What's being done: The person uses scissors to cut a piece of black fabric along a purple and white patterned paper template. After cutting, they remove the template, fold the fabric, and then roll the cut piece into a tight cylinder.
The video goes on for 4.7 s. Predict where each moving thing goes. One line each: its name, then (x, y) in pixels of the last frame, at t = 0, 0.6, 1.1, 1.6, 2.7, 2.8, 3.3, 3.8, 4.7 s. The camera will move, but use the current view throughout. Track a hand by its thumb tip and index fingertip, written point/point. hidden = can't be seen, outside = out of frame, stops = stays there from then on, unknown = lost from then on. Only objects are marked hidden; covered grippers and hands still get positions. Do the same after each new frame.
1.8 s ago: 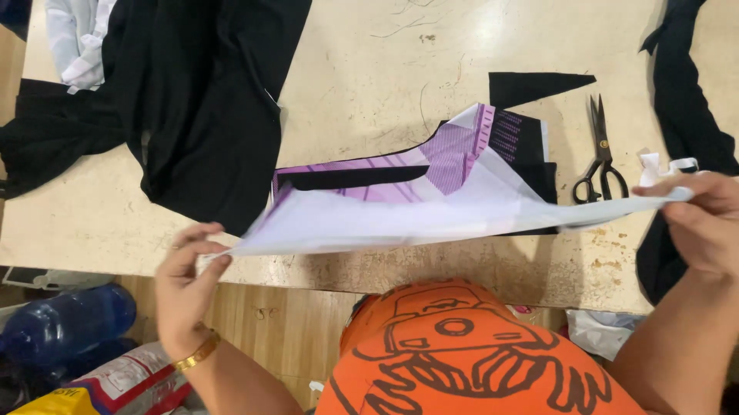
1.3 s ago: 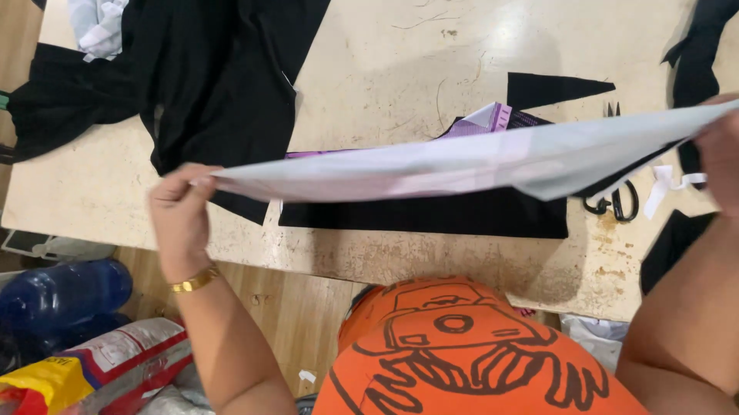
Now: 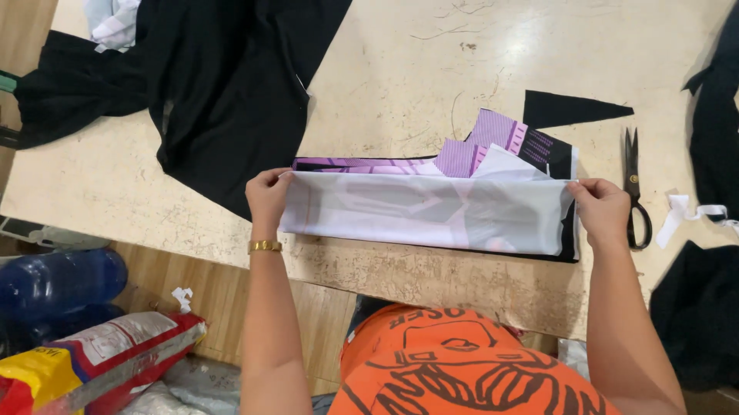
white and purple printed fabric panel: (427, 210) (425, 211) (422, 208) (425, 209) (416, 213) (419, 211) (412, 196) (433, 181) (422, 177)
stack of cut black fabric panels: (433, 246) (433, 246) (433, 246) (436, 163) (473, 186) (478, 183) (483, 170) (488, 160) (472, 156)
triangular black fabric piece: (565, 108) (565, 108) (565, 108) (565, 108) (565, 108) (565, 108) (565, 108) (559, 110) (514, 177)
left hand: (290, 175)/(292, 172) (330, 254)/(328, 232) (309, 234)/(315, 226) (308, 187)/(304, 172) (358, 186)/(360, 158) (403, 200)/(404, 167) (490, 241)/(494, 204) (503, 241)/(506, 208) (464, 182)/(482, 190)
right hand: (572, 183)/(574, 187) (529, 268)/(523, 248) (523, 253)/(525, 245) (512, 145)/(509, 124) (504, 230)/(506, 224) (505, 235)/(510, 228) (511, 236)/(516, 227) (613, 110)/(621, 80) (539, 165)/(526, 148)

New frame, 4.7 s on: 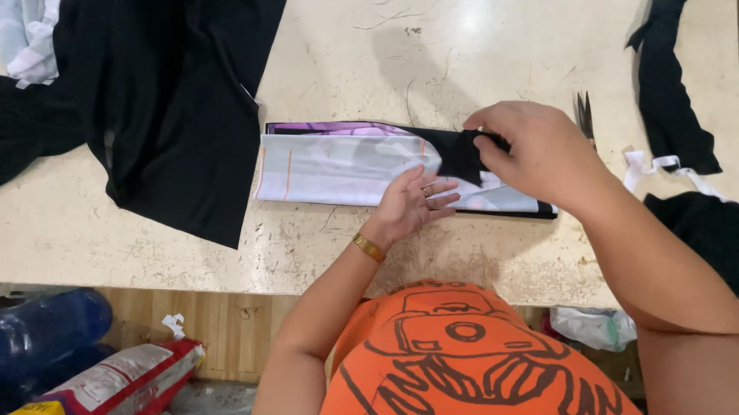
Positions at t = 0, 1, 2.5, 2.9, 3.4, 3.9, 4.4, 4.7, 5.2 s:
white and purple printed fabric panel: (381, 167) (363, 164) (360, 149) (341, 146) (328, 161) (329, 155) (328, 154) (329, 154) (306, 177)
stack of cut black fabric panels: (427, 138) (452, 142) (418, 179) (413, 159) (414, 166) (417, 161) (418, 161) (420, 160) (415, 164)
triangular black fabric piece: (465, 156) (412, 168) (412, 168) hidden hidden hidden hidden hidden hidden
left hand: (422, 166)/(443, 172) (399, 208)/(402, 192) (400, 183)/(402, 178) (401, 173)/(399, 172) (402, 177)/(401, 177) (408, 178)/(407, 168) (410, 175)/(409, 166) (410, 179)/(409, 170) (407, 173)/(401, 173)
right hand: (485, 141)/(471, 125) (458, 210)/(454, 197) (438, 132)/(433, 124) (434, 153)/(432, 148) (432, 188)/(428, 169) (426, 179)/(430, 165) (427, 179)/(430, 162) (432, 187)/(431, 162) (648, 238)/(713, 239)

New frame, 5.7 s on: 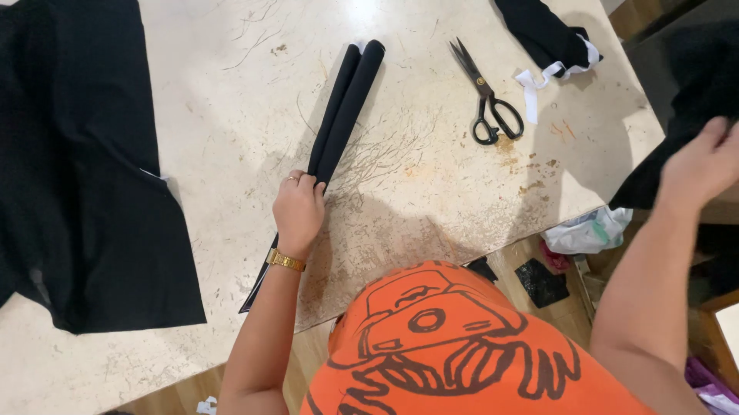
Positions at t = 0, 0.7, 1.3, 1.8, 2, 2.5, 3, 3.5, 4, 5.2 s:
stack of cut black fabric panels: (319, 171) (340, 198) (302, 211) (231, 228) (280, 202) (352, 177) (347, 185) (341, 187) (343, 197) (341, 211)
wide black fabric scrap: (607, 142) (587, 159) stops
white fabric strip: (550, 71) (550, 71) (554, 69) (279, 162) (285, 147) (308, 169) (303, 172) (321, 183) (336, 193) (313, 206)
left hand: (319, 184)/(315, 186) (347, 210)/(347, 204) (289, 216)/(287, 205) (217, 232)/(214, 223) (270, 202)/(263, 193) (343, 177)/(340, 167) (333, 182)/(333, 182) (324, 181)/(320, 187) (352, 200)/(340, 198) (326, 214)/(330, 217)

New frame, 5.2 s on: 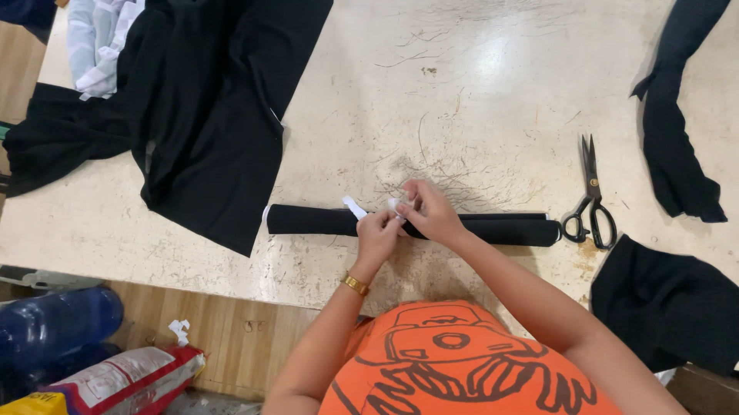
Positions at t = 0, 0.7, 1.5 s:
white fabric strip: (395, 209) (404, 220) (410, 215)
right hand: (399, 211)/(402, 194) (413, 205)/(415, 214) (423, 206)/(417, 197)

